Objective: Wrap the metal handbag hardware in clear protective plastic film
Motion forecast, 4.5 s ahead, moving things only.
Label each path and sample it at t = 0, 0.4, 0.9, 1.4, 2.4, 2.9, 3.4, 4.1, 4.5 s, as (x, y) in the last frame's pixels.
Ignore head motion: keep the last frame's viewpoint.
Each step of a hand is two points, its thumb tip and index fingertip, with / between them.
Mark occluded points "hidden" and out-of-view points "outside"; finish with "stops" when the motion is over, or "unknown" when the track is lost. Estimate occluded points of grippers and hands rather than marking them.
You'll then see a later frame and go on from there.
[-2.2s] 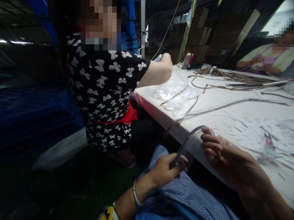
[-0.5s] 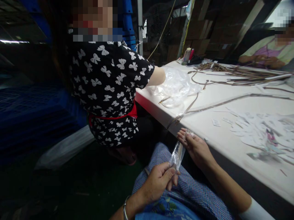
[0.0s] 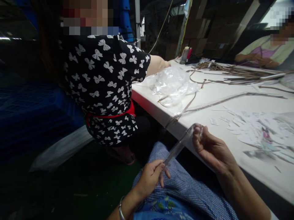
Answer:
tan strap with gold clasp in clear plastic sleeve: (181, 143) (178, 157) (171, 160) (166, 155) (183, 147) (163, 154) (169, 153) (174, 147) (167, 163)
left hand: (165, 162)/(169, 169) (171, 168)/(178, 175) (163, 162)/(170, 170) (150, 152)/(152, 148) (174, 170)/(180, 183) (145, 146)/(149, 151) (162, 156)/(166, 151) (161, 163)/(166, 174) (151, 151)/(155, 146)
right hand: (202, 126)/(200, 124) (180, 145)/(176, 139) (179, 165)/(169, 160) (175, 161)/(178, 172) (187, 139)/(183, 129) (171, 161)/(173, 167) (175, 153)/(169, 160) (174, 154)/(169, 148) (171, 164)/(177, 176)

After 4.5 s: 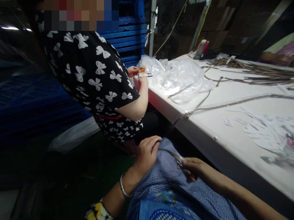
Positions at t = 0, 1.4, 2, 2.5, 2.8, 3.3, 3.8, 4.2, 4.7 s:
tan strap with gold clasp in clear plastic sleeve: (176, 157) (180, 152) (182, 165) (197, 140) (203, 137) (198, 142) (201, 141) (208, 145) (225, 152)
left hand: (160, 144)/(164, 140) (167, 147)/(169, 154) (171, 152)/(178, 148) (186, 147)/(190, 145) (192, 156)/(196, 161) (188, 153)/(196, 161) (200, 157)/(206, 167) (195, 155)/(202, 144) (214, 159)/(213, 148)
right hand: (180, 159)/(185, 171) (184, 157)/(187, 161) (191, 175)/(189, 185) (209, 142)/(195, 135) (204, 143)/(198, 131) (196, 153)/(193, 134) (203, 145)/(196, 137) (205, 151)/(199, 138) (222, 162)/(218, 144)

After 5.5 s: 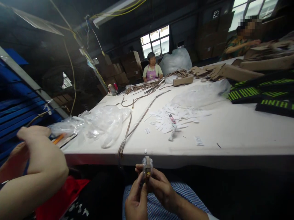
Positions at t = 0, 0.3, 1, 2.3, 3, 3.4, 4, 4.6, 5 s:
tan strap with gold clasp in clear plastic sleeve: (147, 167) (149, 162) (139, 150) (140, 148) (145, 147) (152, 138) (156, 136) (160, 135) (161, 137)
white wrapping strip: hidden hidden (181, 126) (170, 134) (155, 150) (156, 146) (157, 146) (157, 147) (158, 148)
left hand: (147, 182)/(144, 173) (149, 175)/(146, 167) (139, 157)/(135, 151) (142, 153)/(142, 149) (148, 153)/(149, 148) (151, 144)/(153, 139) (154, 142)/(156, 142) (155, 142)/(158, 137) (156, 143)/(158, 137)
right hand: (149, 179)/(141, 166) (152, 168)/(145, 165) (181, 126)/(178, 124) (177, 136)/(177, 139) (160, 150)/(157, 152) (150, 149)/(149, 141) (153, 141)/(151, 139) (159, 141)/(158, 137) (160, 142)/(159, 139)

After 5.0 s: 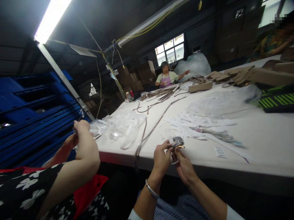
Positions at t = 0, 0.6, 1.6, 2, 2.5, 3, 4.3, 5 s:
tan strap with gold clasp in clear plastic sleeve: (177, 144) (177, 144) (171, 148) (171, 147) (171, 146) (170, 146) stops
white wrapping strip: (174, 155) (173, 155) (179, 157) (176, 152) (175, 151) (173, 151) (173, 149) (173, 147)
left hand: (172, 149)/(174, 144) (173, 149)/(169, 138) (174, 154)/(174, 151) stops
right hand: (176, 148)/(175, 146) (178, 148)/(174, 145) (176, 159)/(176, 156) (181, 156)/(177, 152) (175, 153)/(176, 154) (175, 150)/(176, 150) (174, 150)/(175, 148) (175, 149)/(172, 146)

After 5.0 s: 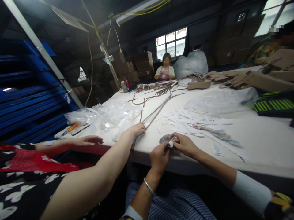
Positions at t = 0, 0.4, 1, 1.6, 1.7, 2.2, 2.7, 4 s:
right hand: (173, 145)/(171, 141) (174, 145)/(172, 140) (174, 147)/(171, 141) (172, 146)/(172, 141) (173, 146)/(172, 141) (171, 145)/(171, 142) (171, 145)/(169, 145) (173, 158)/(169, 154)

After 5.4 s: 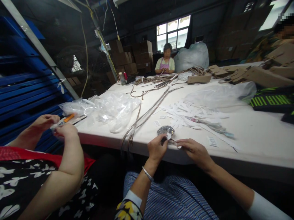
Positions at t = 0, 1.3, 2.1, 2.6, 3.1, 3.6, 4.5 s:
white wrapping strip: (170, 138) (171, 137) (169, 136) (168, 136) (167, 135) (165, 135) (164, 134)
left hand: (167, 140)/(168, 137) (169, 138)/(167, 136) (167, 136)/(166, 134) (166, 136)/(166, 134) (165, 137)/(167, 134) (162, 135)/(165, 132) (161, 129)/(161, 128)
right hand: (183, 146)/(176, 145) (177, 141)/(173, 139) (171, 135)/(171, 138) (169, 134)/(171, 139) (168, 133)/(168, 137) (169, 133)/(167, 132) (172, 137)/(169, 140)

